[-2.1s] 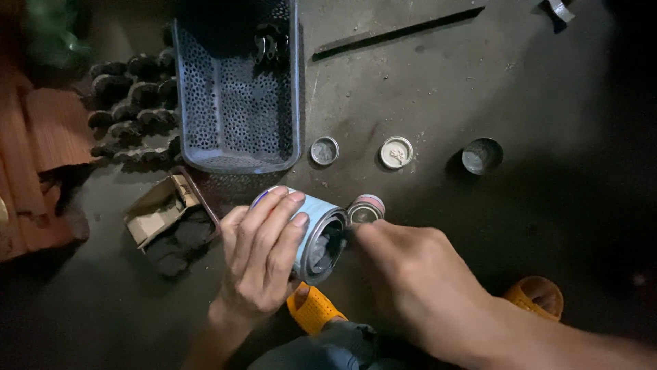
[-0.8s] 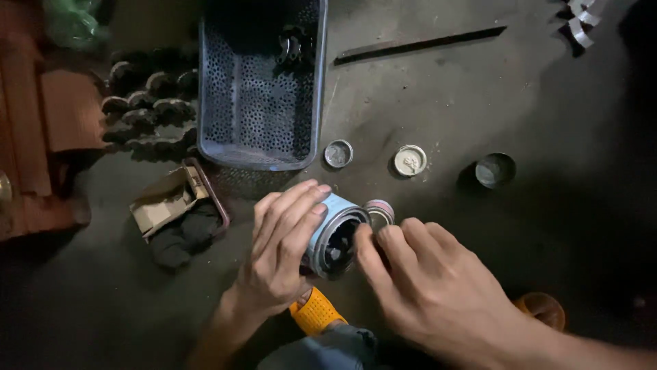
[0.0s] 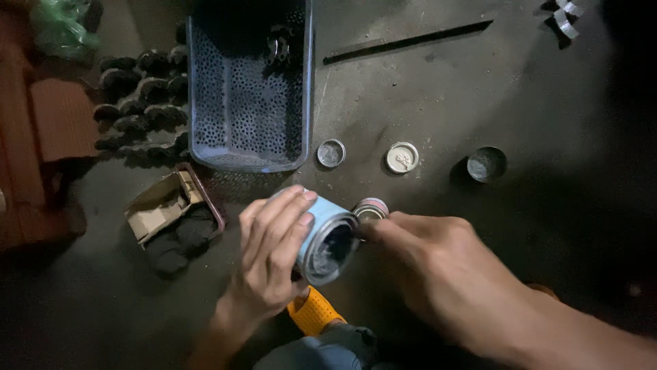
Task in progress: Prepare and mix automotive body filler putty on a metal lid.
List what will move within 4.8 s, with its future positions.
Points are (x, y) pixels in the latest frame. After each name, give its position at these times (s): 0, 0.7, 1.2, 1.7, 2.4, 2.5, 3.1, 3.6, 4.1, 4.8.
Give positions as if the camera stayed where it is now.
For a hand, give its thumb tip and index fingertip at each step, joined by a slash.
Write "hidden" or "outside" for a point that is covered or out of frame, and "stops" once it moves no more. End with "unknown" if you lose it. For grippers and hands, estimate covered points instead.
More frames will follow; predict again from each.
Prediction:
light blue tin can: (321, 238) (316, 207) (309, 211) (290, 195) (289, 191) (289, 191) (287, 191) (298, 189) (297, 197) (297, 197)
pink tin can: (370, 213) (370, 213) (370, 213) (370, 213) (370, 213) (370, 213) (370, 213) (370, 213) (370, 213) (273, 237)
can lid with blue round sticker: (331, 154) (331, 154) (331, 154) (331, 154) (331, 154) (327, 148) (271, 194) (282, 191) (290, 200) (290, 200)
thin metal spatula: (354, 231) (412, 184) (434, 159) (426, 167) (417, 162) (417, 162) (417, 162) (417, 162) (432, 156) (448, 149)
left hand: (333, 251)/(304, 213) (342, 226)/(302, 181) (331, 229)/(294, 194) (311, 205)/(271, 191) (317, 228)/(296, 220) (314, 223)/(287, 214) (305, 210)/(271, 191) (292, 195)/(286, 190) (337, 240)/(310, 212) (291, 247)/(244, 235)
right hand: (399, 268)/(373, 227) (458, 196)/(447, 184) (447, 165)/(443, 158) (443, 193)/(433, 173) (344, 165)/(340, 128) (338, 164)/(327, 128) (298, 210)/(291, 187) (293, 207)/(285, 174) (393, 160)/(388, 156) (464, 159)/(469, 153)

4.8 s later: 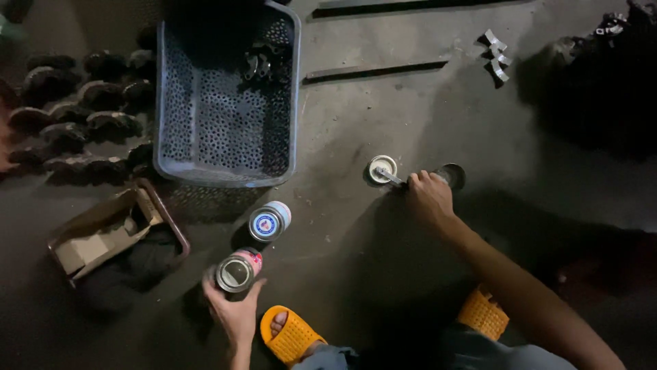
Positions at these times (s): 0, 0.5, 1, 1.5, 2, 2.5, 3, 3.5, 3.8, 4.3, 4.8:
metal lid with putty: (383, 169) (383, 169) (382, 182) (384, 213) (388, 236) (378, 242) (379, 247) (376, 252) (375, 253) (364, 248) (373, 250)
thin metal spatula: (395, 180) (396, 178) (407, 194) (406, 212) (412, 237) (403, 254) (411, 252) (397, 285) (402, 271) (388, 285) (405, 254)
left hand: (260, 280)/(207, 271) (358, 187)/(366, 184) (369, 188)/(372, 179) (367, 220)/(384, 197) (356, 235)/(393, 216) (348, 246)/(385, 220) (348, 245)/(389, 222) (342, 250)/(389, 228) (338, 245)/(388, 230) (333, 245)/(381, 224) (341, 244)/(383, 231)
right hand: (412, 188)/(415, 183) (408, 190)/(408, 177) (422, 194)/(413, 190) (455, 235)/(435, 202) (459, 280)/(437, 242) (458, 302)/(425, 253) (454, 279)/(436, 253) (444, 340)/(421, 298) (441, 322)/(420, 284) (437, 330)/(419, 297) (449, 288)/(436, 265)

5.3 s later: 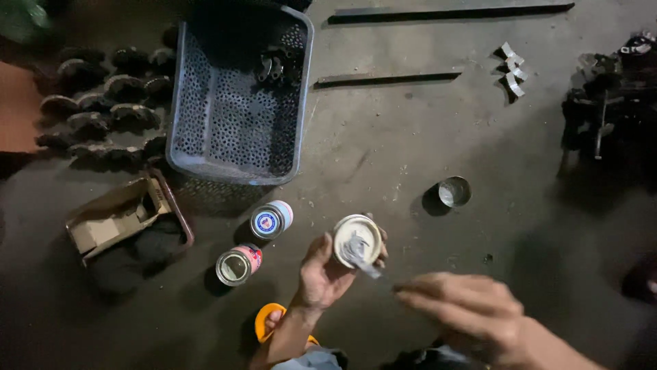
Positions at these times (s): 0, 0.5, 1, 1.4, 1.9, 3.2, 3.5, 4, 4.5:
metal lid with putty: (357, 242) (366, 244) (363, 244) (363, 242) (365, 241) (374, 243) (377, 226) (375, 220) (375, 227)
thin metal spatula: (378, 275) (394, 255) (395, 258) (392, 258) (407, 247) (401, 258) (397, 249) (407, 226) (405, 246)
left hand: (325, 234)/(371, 222) (331, 234)/(375, 221) (329, 237)/(372, 224) (332, 235)/(373, 223) (340, 247)/(367, 217) (347, 246)/(383, 226) (349, 227)/(387, 210) (343, 226)/(387, 205) (341, 228)/(382, 207)
right hand: (423, 309)/(408, 287) (423, 284)/(413, 262) (432, 301)/(423, 268) (421, 272)/(418, 261) (453, 252)/(451, 244) (441, 291)/(431, 261) (420, 275)/(426, 257) (424, 250)/(432, 243) (428, 266)/(430, 255)

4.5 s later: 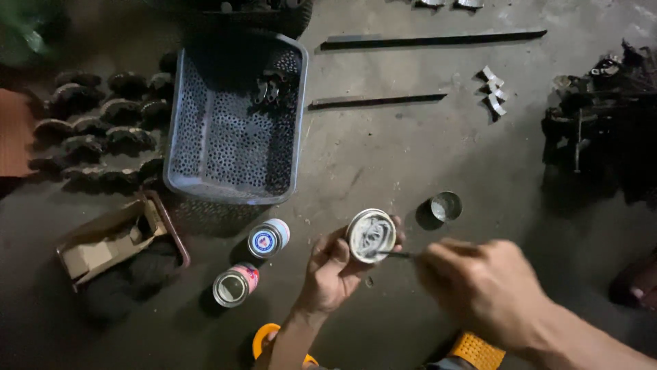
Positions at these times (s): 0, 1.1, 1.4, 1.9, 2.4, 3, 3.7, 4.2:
thin metal spatula: (400, 254) (395, 265) (397, 270) (411, 238) (391, 261) (394, 262) (400, 225) (401, 234)
left hand: (340, 237)/(378, 217) (346, 249)/(377, 222) (346, 246)/(381, 223) (343, 243)/(379, 222) (339, 243)/(376, 223) (340, 244)/(376, 224) (343, 242)/(379, 232) (343, 251)/(370, 231)
right hand: (424, 272)/(425, 262) (426, 290)/(425, 273) (433, 290)/(429, 263) (428, 263)/(431, 253) (414, 279)/(420, 273) (438, 285)/(424, 261) (442, 256)/(436, 231) (414, 242)/(416, 249)

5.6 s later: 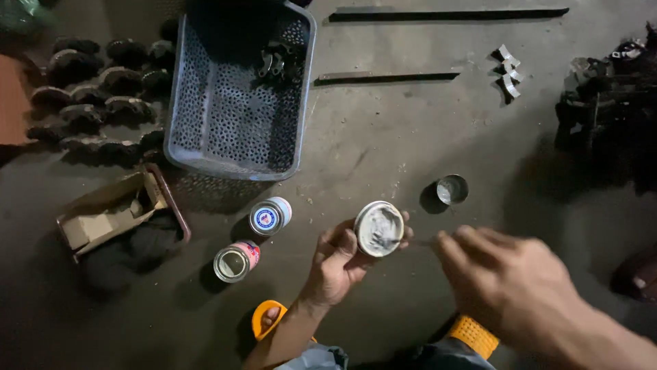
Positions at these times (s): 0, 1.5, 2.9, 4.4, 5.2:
right hand: (460, 282)/(438, 238) (452, 280)/(418, 243) (437, 279)/(426, 245) (444, 285)/(427, 238) (447, 294)/(427, 253)

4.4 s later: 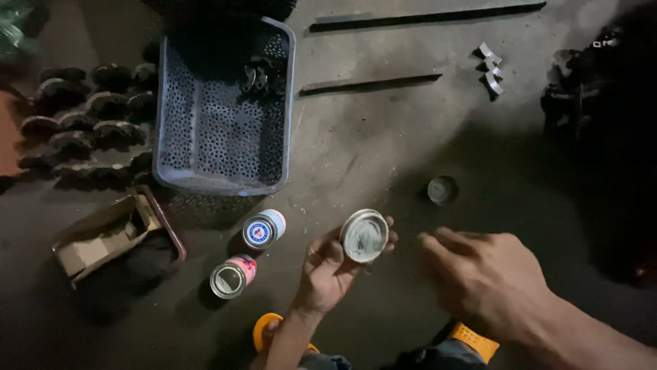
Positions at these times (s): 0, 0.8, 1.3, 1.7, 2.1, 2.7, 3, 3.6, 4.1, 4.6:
thin metal spatula: (401, 245) (406, 249) (382, 256) (400, 235) (388, 239) (385, 238) (381, 244) (385, 254) (385, 245) (388, 253)
right hand: (438, 285)/(419, 239) (443, 293)/(421, 254) (429, 288)/(408, 247) (438, 287)/(415, 235) (431, 297)/(411, 240) (416, 277)/(404, 240) (420, 282)/(403, 245) (419, 280)/(408, 246) (424, 272)/(410, 236) (425, 280)/(415, 254)

